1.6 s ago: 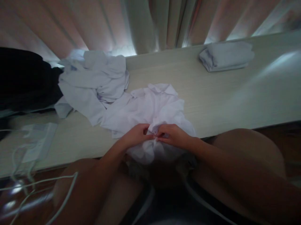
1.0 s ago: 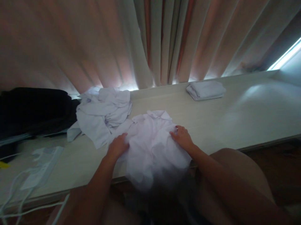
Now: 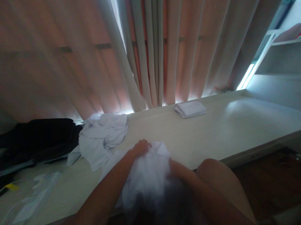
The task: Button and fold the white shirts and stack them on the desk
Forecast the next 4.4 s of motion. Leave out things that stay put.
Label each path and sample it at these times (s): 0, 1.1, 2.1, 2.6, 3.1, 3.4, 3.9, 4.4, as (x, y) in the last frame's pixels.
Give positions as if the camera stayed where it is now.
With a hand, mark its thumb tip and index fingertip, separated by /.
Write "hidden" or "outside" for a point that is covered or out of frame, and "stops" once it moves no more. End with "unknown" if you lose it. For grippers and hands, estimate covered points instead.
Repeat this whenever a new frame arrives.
white long-sleeved collared shirt: (148, 176) (138, 186) (152, 188) (148, 147) (152, 164) (151, 163) (154, 161) (148, 163)
left hand: (148, 149)/(151, 146) (124, 171)/(119, 164) (105, 197)/(110, 195) (97, 103)/(100, 108) (139, 150)/(136, 144) (137, 150)/(133, 144) stops
right hand: (167, 179)/(164, 161) (155, 163)/(157, 160) (182, 156)/(191, 158) (152, 81)/(160, 77) (156, 138)/(159, 132) (160, 133)/(160, 128) (173, 127)/(174, 129) (156, 138)/(153, 137)

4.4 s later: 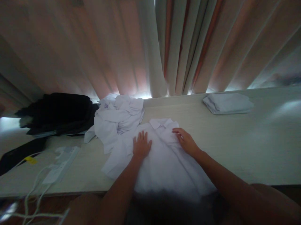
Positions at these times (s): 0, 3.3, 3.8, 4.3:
white long-sleeved collared shirt: (165, 161) (170, 159) (181, 160) (176, 158)
left hand: (151, 141)/(147, 133) (150, 141)/(147, 133) (169, 136)/(161, 129) (149, 139)/(147, 134)

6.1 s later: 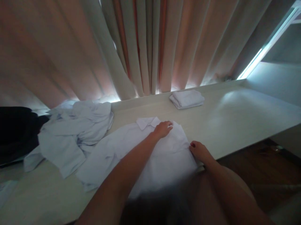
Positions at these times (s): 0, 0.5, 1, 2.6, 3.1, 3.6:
white long-sleeved collared shirt: (155, 162) (162, 160) (168, 155) (169, 149) stops
crumpled white shirt: (73, 133) (73, 133) (73, 133) (68, 137) stops
left hand: (172, 127)/(171, 125) (185, 122)/(182, 120) (188, 117)/(186, 115) (76, 176)/(76, 174) unknown
right hand: (191, 147)/(191, 149) (193, 145)/(193, 148) (203, 133)/(202, 130) (146, 141)/(144, 134) (141, 159)/(139, 147) (141, 159)/(139, 146)

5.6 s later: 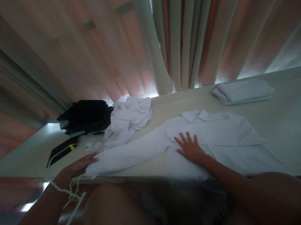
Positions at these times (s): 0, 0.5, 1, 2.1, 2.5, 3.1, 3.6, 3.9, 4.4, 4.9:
white long-sleeved collared shirt: (209, 147) (209, 148) (210, 147) (208, 148) (208, 149) (184, 150) (179, 151) (179, 151) (177, 151) (176, 152)
right hand: (178, 149)/(175, 138) (177, 149)/(175, 138) (168, 157)/(168, 136) unknown

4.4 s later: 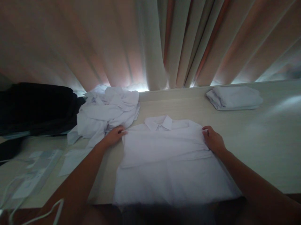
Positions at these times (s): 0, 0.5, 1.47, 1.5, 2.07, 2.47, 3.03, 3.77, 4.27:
white long-sleeved collared shirt: (167, 162) (166, 164) (171, 153) (171, 152) (175, 152) (177, 156) (175, 152) stops
left hand: (127, 133)/(124, 135) (139, 153)/(139, 141) (150, 124)/(148, 117) (150, 123)/(148, 116) (137, 140)/(139, 139) outside (166, 184)/(168, 185) (180, 174)/(174, 172) (180, 171)/(178, 171)
right hand: (204, 131)/(204, 129) (187, 146)/(186, 135) unknown

